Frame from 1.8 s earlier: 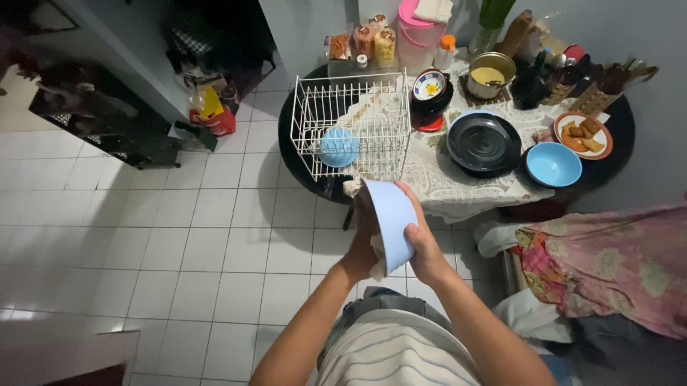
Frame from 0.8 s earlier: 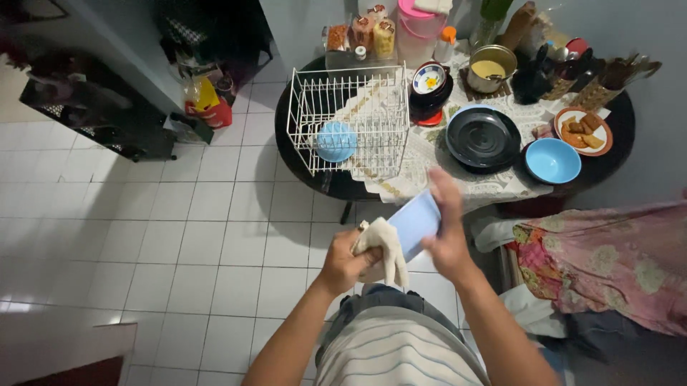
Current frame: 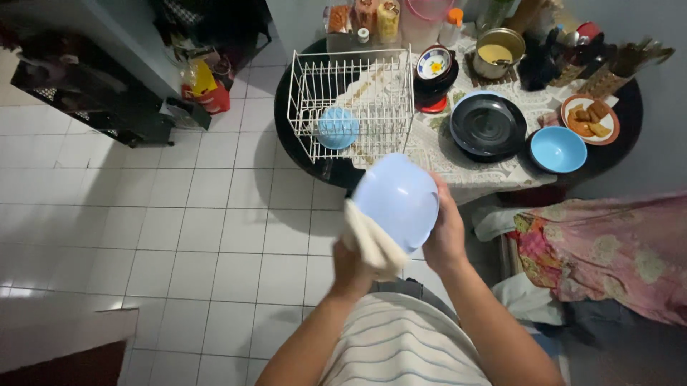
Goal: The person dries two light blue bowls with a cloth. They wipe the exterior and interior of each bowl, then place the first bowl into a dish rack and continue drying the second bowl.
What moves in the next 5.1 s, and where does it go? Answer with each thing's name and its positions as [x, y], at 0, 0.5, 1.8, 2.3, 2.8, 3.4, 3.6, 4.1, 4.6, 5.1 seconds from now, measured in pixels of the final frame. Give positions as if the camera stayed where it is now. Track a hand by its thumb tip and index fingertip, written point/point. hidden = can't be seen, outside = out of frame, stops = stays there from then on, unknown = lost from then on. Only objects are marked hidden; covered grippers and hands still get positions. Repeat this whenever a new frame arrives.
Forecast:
pale lavender-blue ribbed bowl: [396, 204] [412, 197] [399, 218] [403, 192] [401, 199] [386, 184] [392, 189] [408, 205] [410, 228] [413, 203]
cream dish cloth: [372, 240] [305, 201] [364, 195] [429, 227] [374, 210] [396, 215] [393, 201] [346, 200] [350, 229] [363, 230]
left hand: [377, 231]/[372, 233] [294, 207]/[300, 196] [357, 192]/[369, 183] [419, 263]/[443, 245] [396, 221]/[362, 172] [406, 249]/[406, 208] [392, 214]/[398, 186] [361, 201]/[369, 198] [364, 215]/[363, 206] [370, 208]/[378, 214]
right hand: [436, 192]/[422, 173] [452, 209]/[444, 177] [450, 254]/[429, 256] [465, 203]/[459, 210] [435, 204]/[423, 209] [445, 209]/[433, 207] [421, 230]/[405, 228] [470, 193]/[440, 179] [428, 184]/[422, 196] [449, 173]/[434, 179]

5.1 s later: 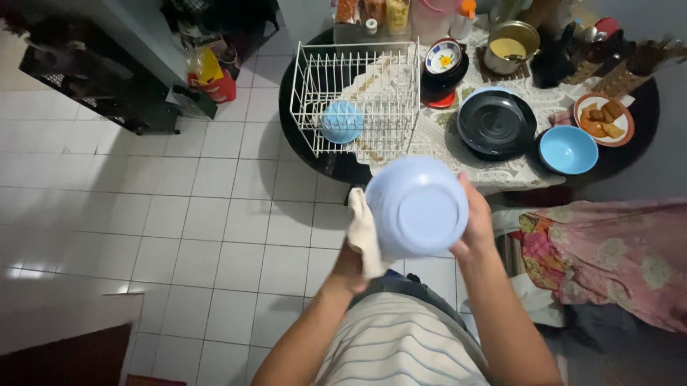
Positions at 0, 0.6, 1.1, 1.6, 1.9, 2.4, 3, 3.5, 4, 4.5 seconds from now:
pale lavender-blue ribbed bowl: [416, 207] [406, 270] [398, 203] [407, 206] [415, 222] [406, 231] [429, 216] [409, 228] [413, 216] [395, 247]
cream dish cloth: [364, 233] [380, 237] [383, 234] [395, 234] [413, 249] [370, 247] [416, 259] [370, 229] [392, 265] [355, 232]
left hand: [372, 210]/[380, 216] [392, 225]/[394, 233] [383, 225]/[383, 224] [402, 236]/[399, 232] [402, 264]/[407, 260] [372, 247]/[378, 239] [413, 274]/[402, 268] [368, 210]/[384, 221] [400, 236]/[398, 230] [374, 217]/[377, 219]
right hand: [455, 177]/[439, 182] [408, 220]/[406, 229] [394, 227]/[422, 178] [401, 246]/[431, 182] [467, 193]/[416, 191] [386, 296]/[416, 225] [472, 186]/[425, 193] [419, 249]/[434, 193] [439, 233]/[457, 187] [393, 282]/[390, 241]

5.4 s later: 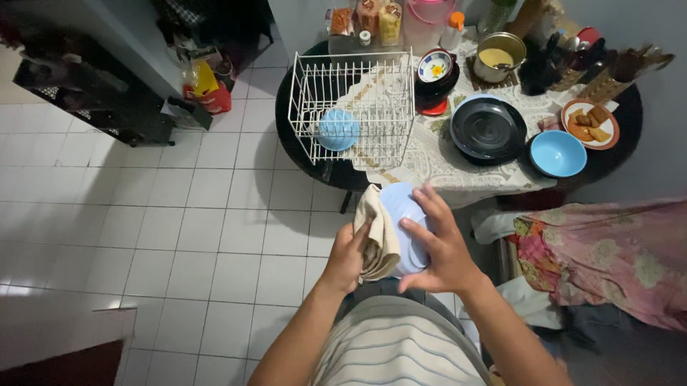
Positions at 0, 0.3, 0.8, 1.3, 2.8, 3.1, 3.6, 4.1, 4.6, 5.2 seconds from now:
pale lavender-blue ribbed bowl: [401, 228] [416, 210] [439, 210] [423, 214] [413, 243] [400, 273] [377, 234] [388, 244] [382, 210] [366, 234]
cream dish cloth: [376, 234] [416, 254] [343, 222] [416, 236] [364, 180] [404, 225] [435, 267] [352, 179] [375, 266] [360, 307]
left hand: [372, 216]/[383, 228] [415, 262]/[408, 263] [346, 233]/[360, 222] [420, 271]/[424, 269] [369, 195]/[384, 192] [389, 237]/[381, 240] [427, 287]/[431, 277] [359, 224]/[359, 210] [348, 245]/[379, 226] [360, 252]/[375, 215]
right hand: [394, 294]/[399, 220] [437, 228]/[428, 181] [486, 191]/[443, 179] [468, 207]/[442, 179] [451, 210]/[408, 200] [420, 219]/[389, 219] [403, 218]/[375, 210] [430, 231]/[387, 195] [404, 230]/[392, 169] [388, 273]/[384, 198]

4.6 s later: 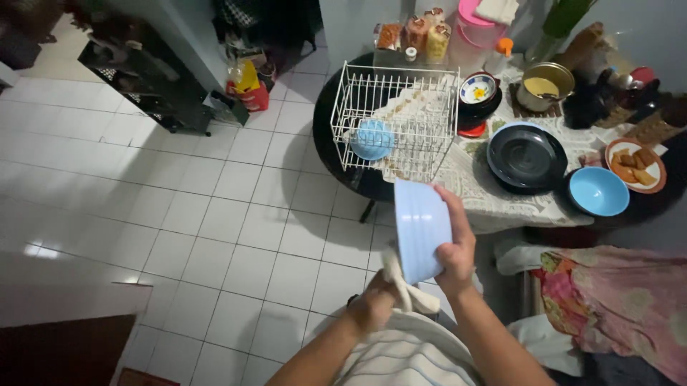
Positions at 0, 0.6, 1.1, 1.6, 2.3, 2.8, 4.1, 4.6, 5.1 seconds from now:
pale lavender-blue ribbed bowl: [422, 231] [409, 251] [377, 227] [416, 248] [409, 265] [417, 259] [363, 350] [346, 308] [343, 317]
cream dish cloth: [405, 285] [389, 323] [363, 257] [409, 285] [388, 292] [393, 290] [319, 330] [287, 290] [340, 295]
left hand: [381, 260]/[413, 246] [398, 268]/[412, 234] [363, 246]/[367, 240] [401, 298]/[410, 272] [393, 291]/[397, 294] [398, 289]/[403, 288] [330, 321]/[340, 321] [312, 328]/[306, 331] [329, 341]/[335, 305]
right hand: [445, 254]/[436, 192] [427, 294]/[430, 218] [385, 260]/[394, 206] [452, 252]/[435, 218] [409, 303]/[436, 252] [415, 299]/[446, 249] outside/[405, 311] [357, 328]/[393, 277] [362, 307]/[361, 289]

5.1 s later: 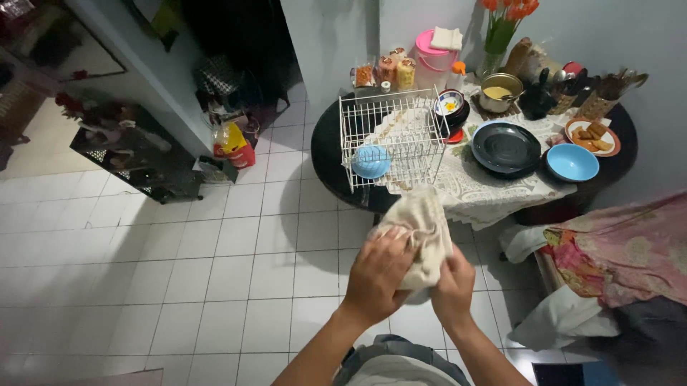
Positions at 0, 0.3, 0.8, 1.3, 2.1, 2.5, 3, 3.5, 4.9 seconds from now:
pale lavender-blue ribbed bowl: [416, 268] [409, 285] [408, 254] [399, 298] [395, 300] [411, 257] [395, 298] [422, 257] [416, 276]
cream dish cloth: [416, 238] [384, 252] [374, 272] [381, 272] [363, 284] [358, 280] [371, 288] [390, 305] [375, 274]
left hand: [418, 278]/[414, 249] [386, 246]/[382, 266] [400, 297]/[404, 277] [387, 272]/[389, 271] [378, 271]/[379, 287] [365, 266]/[376, 267] [383, 275]/[377, 283] [388, 308]/[390, 306] [381, 256]/[380, 265]
right hand: [432, 252]/[425, 242] [435, 262]/[434, 252] [456, 240]/[438, 249] [417, 269]/[413, 274] [410, 258]/[415, 270] [451, 227]/[451, 244] [397, 265]/[392, 261] [446, 235]/[444, 249] [431, 247]/[437, 237]

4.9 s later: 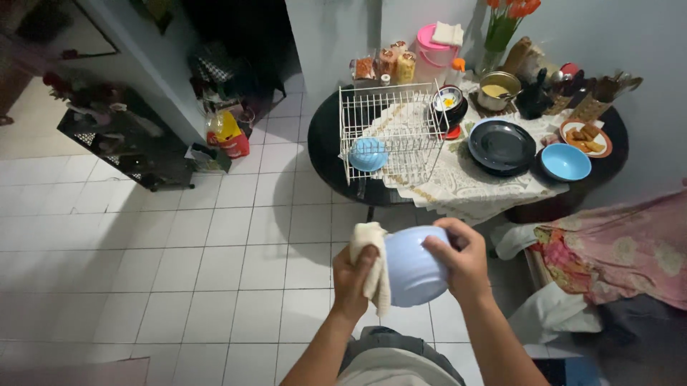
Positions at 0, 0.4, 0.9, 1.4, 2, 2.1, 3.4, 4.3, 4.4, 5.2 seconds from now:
pale lavender-blue ribbed bowl: [413, 266] [408, 245] [390, 239] [384, 246] [385, 250] [386, 240] [400, 220] [403, 292] [403, 284] [451, 268]
cream dish cloth: [372, 264] [374, 283] [336, 257] [362, 250] [378, 270] [378, 250] [367, 231] [369, 234] [375, 239] [405, 259]
left hand: [378, 246]/[377, 255] [372, 262]/[372, 257] [365, 289]/[342, 258] [397, 283]/[389, 250] [361, 264]/[346, 231] [402, 278]/[390, 250] [373, 206]/[370, 189] [352, 227]/[333, 215] [368, 237]/[349, 222] [385, 281]/[390, 243]
right hand: [429, 238]/[435, 228] [460, 239]/[445, 242] [426, 288]/[424, 273] [414, 258]/[422, 283] [427, 258]/[419, 283] [419, 253]/[415, 271] [442, 212]/[427, 213] [389, 283]/[398, 224] [389, 270]/[397, 229] [444, 247]/[431, 229]

